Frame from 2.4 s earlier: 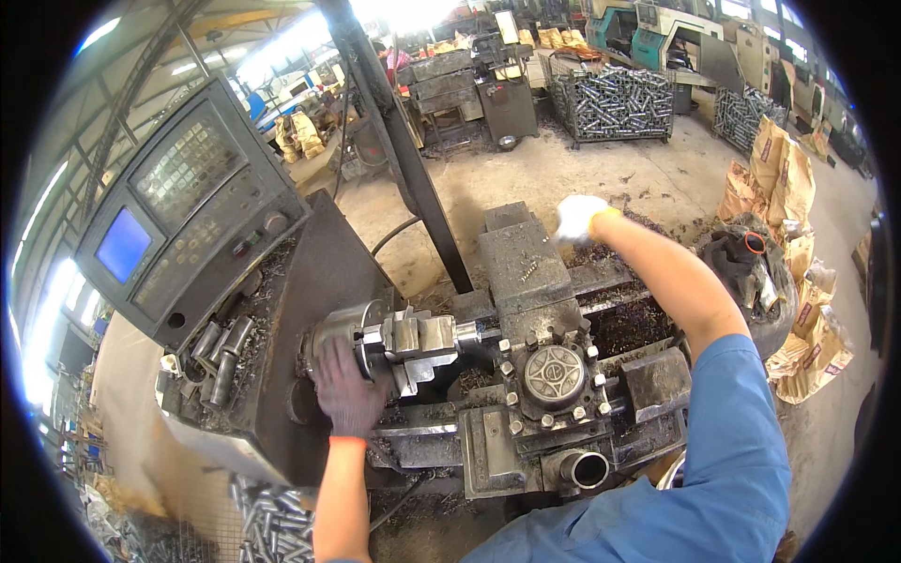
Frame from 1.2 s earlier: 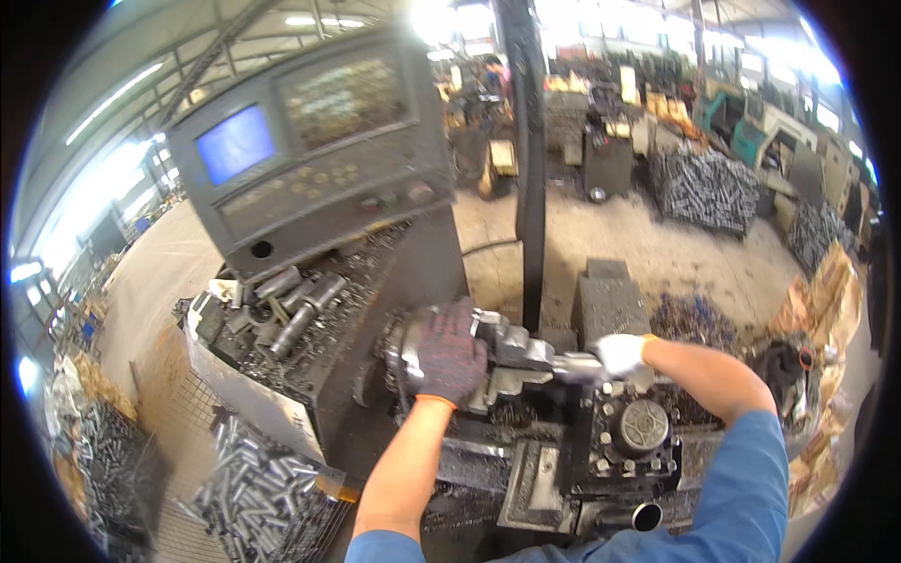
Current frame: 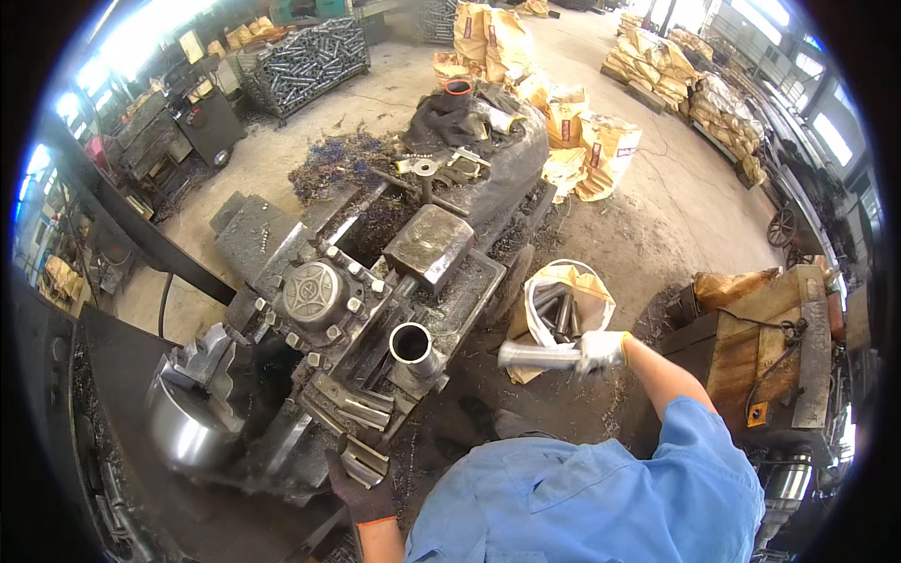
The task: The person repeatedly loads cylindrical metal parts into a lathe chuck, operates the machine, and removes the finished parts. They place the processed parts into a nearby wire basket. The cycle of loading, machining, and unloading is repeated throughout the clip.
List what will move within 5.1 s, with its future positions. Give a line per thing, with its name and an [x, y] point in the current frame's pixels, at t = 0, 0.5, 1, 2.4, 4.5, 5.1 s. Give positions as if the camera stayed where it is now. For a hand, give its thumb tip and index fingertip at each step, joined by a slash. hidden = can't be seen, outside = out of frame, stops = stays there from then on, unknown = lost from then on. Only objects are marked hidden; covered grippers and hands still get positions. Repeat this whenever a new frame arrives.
flared steel tube: [417, 355] [406, 389] [300, 483] [229, 339] hidden hidden
steel split sleeve half: [363, 463] [391, 462] [318, 481] hidden hidden hidden
steel split sleeve half: [367, 408] [367, 408] [317, 433] hidden hidden hidden
left hand: [323, 449]/[345, 430] [350, 454]/[372, 428] [277, 479]/[293, 443] outside [612, 411]/[617, 403] [642, 518]/[637, 512]
right hand: [577, 380]/[575, 373] [415, 402]/[393, 377] [332, 442]/[318, 397] [244, 324]/[216, 301] outside [443, 546]/[440, 543]

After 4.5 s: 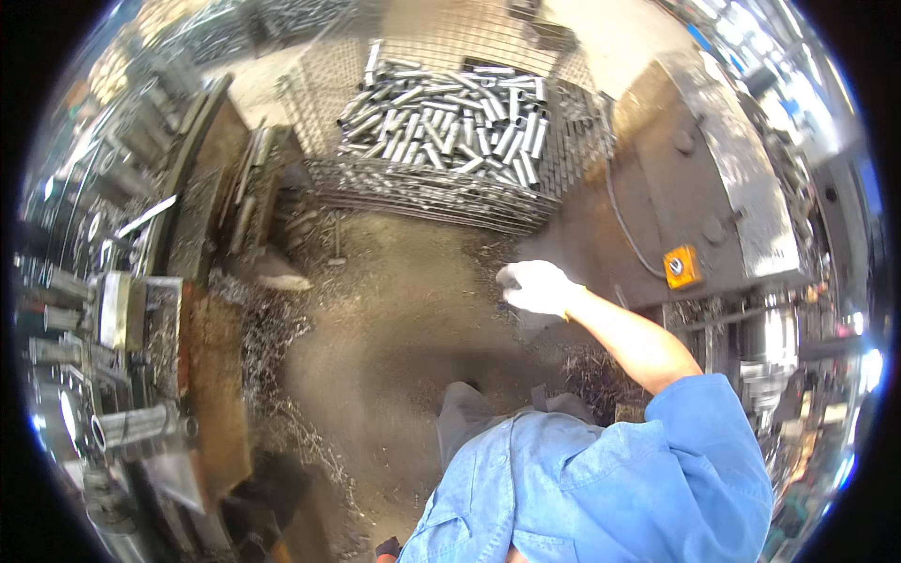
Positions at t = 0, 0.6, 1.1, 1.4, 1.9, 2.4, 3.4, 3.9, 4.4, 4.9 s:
flared steel tube: [138, 425] [138, 425] [138, 425] [138, 425] [138, 425] [138, 425] hidden hidden hidden [162, 473]
left hand: [388, 518]/[383, 522] [295, 460]/[301, 458] outside outside [218, 546]/[223, 539] [128, 524]/[110, 527] [93, 503]/[94, 508] unknown
right hand: [510, 296]/[505, 278] [470, 301]/[470, 298] [202, 237]/[199, 235] [62, 350]/[60, 348] [103, 352]/[105, 350] [103, 434]/[99, 418] [121, 440]/[115, 437] [117, 443]/[117, 444] [115, 444]/[125, 443] [111, 437]/[120, 428]

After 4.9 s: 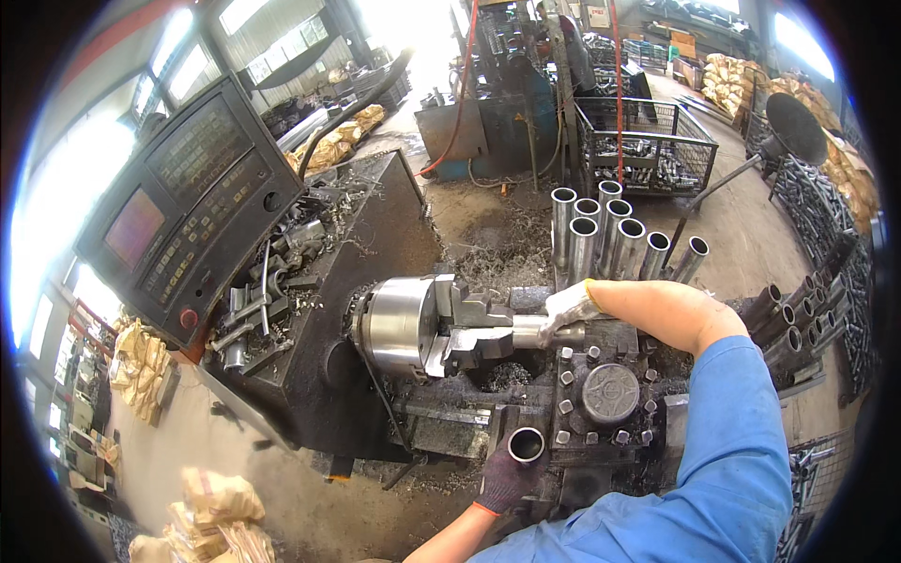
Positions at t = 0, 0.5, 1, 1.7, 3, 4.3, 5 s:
flared steel tube: [524, 450] [526, 448] [526, 448] [526, 448] [472, 448] [525, 329] [519, 329]
flared steel tube: [532, 331] [545, 332] [555, 340] [524, 505] [599, 489] stops
steel split sleeve half: [527, 339] [533, 341] [548, 344] [480, 493] [466, 451] [531, 339] hidden
steel split sleeve half: [527, 324] [533, 327] [565, 308] [505, 464] [492, 441] [534, 322] hidden
left hand: [545, 456]/[534, 440] [428, 332]/[405, 296] [456, 375]/[423, 319] [453, 467]/[480, 464] [416, 433]/[464, 413] [316, 481]/[336, 489] [264, 411]/[240, 394]
right hand: [540, 345]/[544, 343] [558, 350]/[568, 337] [569, 398]/[587, 327] [518, 534]/[529, 508] [461, 486]/[490, 458] [549, 349]/[552, 330] [678, 406]/[685, 381]

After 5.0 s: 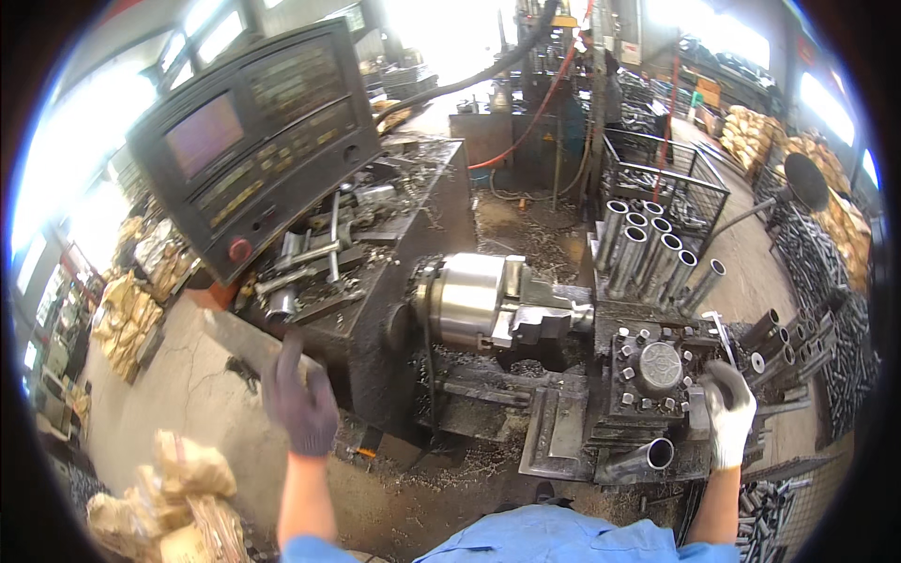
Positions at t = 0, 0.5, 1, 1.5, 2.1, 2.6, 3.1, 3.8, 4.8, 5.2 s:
flared steel tube: [638, 460] [638, 460] [632, 456] outside hidden hidden hidden hidden hidden hidden
left hand: [310, 367]/[287, 343] [330, 287]/[309, 256] outside/[483, 558] outside unknown
right hand: [708, 383]/[713, 364] [691, 458]/[695, 445] [613, 469]/[619, 447] outside unknown

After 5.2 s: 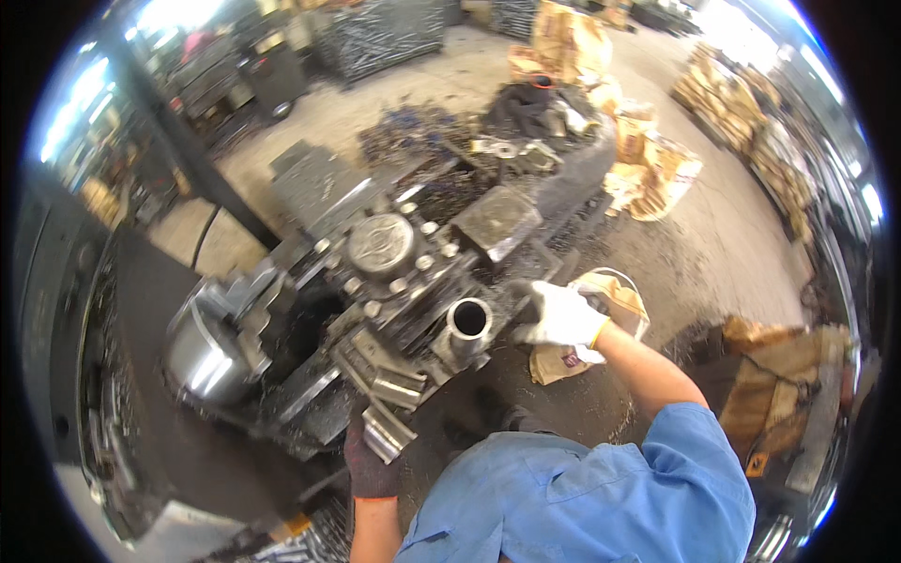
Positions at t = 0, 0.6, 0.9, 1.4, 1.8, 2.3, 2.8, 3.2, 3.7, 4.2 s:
flared steel tube: [466, 331] [348, 428] [293, 382] [307, 261] [297, 272] [289, 269] [287, 274] [287, 274] hidden hidden
steel split sleeve half: [386, 431] [355, 438] [304, 391] [310, 271] hidden hidden hidden hidden hidden hidden
steel split sleeve half: [398, 386] [375, 372] [314, 367] [304, 259] hidden hidden hidden hidden hidden hidden
left hand: [353, 411]/[373, 393] [322, 410]/[347, 397] [271, 411]/[273, 362] [352, 479]/[354, 469] [313, 552]/[325, 540] [309, 539]/[313, 533] [141, 366]/[99, 359] [142, 341]/[107, 338] [642, 536]/[648, 532] [733, 431]/[738, 426]
right hand: [525, 332]/[521, 294] [383, 390]/[383, 361] [325, 419]/[317, 364] [338, 256]/[319, 237] [326, 277]/[323, 257] [302, 259]/[274, 231] [425, 351]/[398, 328] [445, 377]/[417, 363] [433, 521]/[422, 525] [516, 561]/[508, 560]

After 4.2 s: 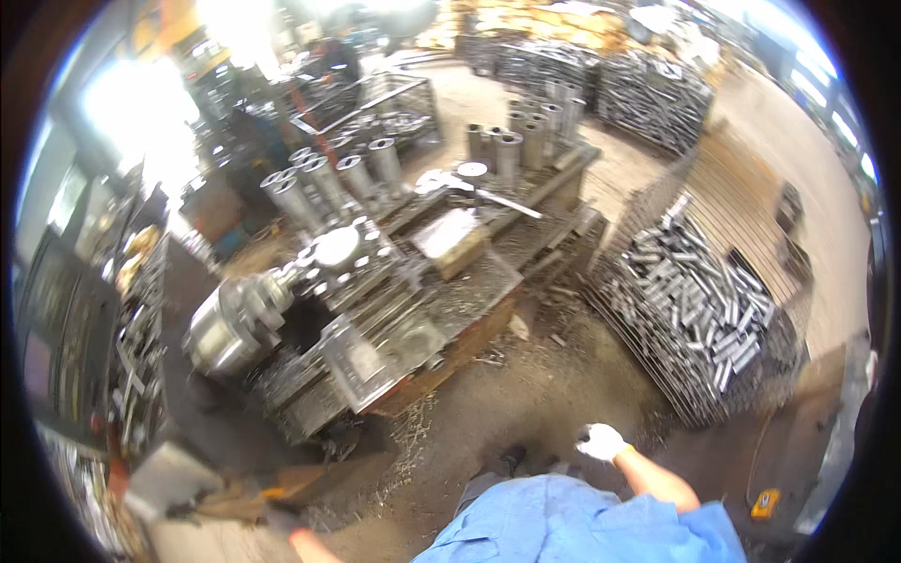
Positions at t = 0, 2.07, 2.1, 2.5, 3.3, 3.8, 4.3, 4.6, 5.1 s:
flared steel tube: hidden [605, 289] [605, 289] [651, 286] [358, 393] [346, 353] [345, 345] stops
flared steel tube: hidden [608, 293] [609, 292] [668, 284] [482, 337] [406, 335] [406, 318] stops
left hand: [285, 498]/[276, 497] [636, 205]/[632, 190] [635, 205]/[632, 191] [650, 205]/[651, 195] [383, 388]/[364, 381] [379, 363]/[353, 347] [250, 335]/[217, 305] [248, 330]/[219, 297] [240, 325]/[211, 302]
right hand: [577, 447]/[578, 439] [610, 304]/[605, 301] [611, 304]/[607, 302] [666, 295]/[666, 291] [518, 343]/[475, 325] [424, 332]/[408, 325] [328, 273]/[326, 263] [309, 198]/[316, 188] [314, 295]/[317, 288]

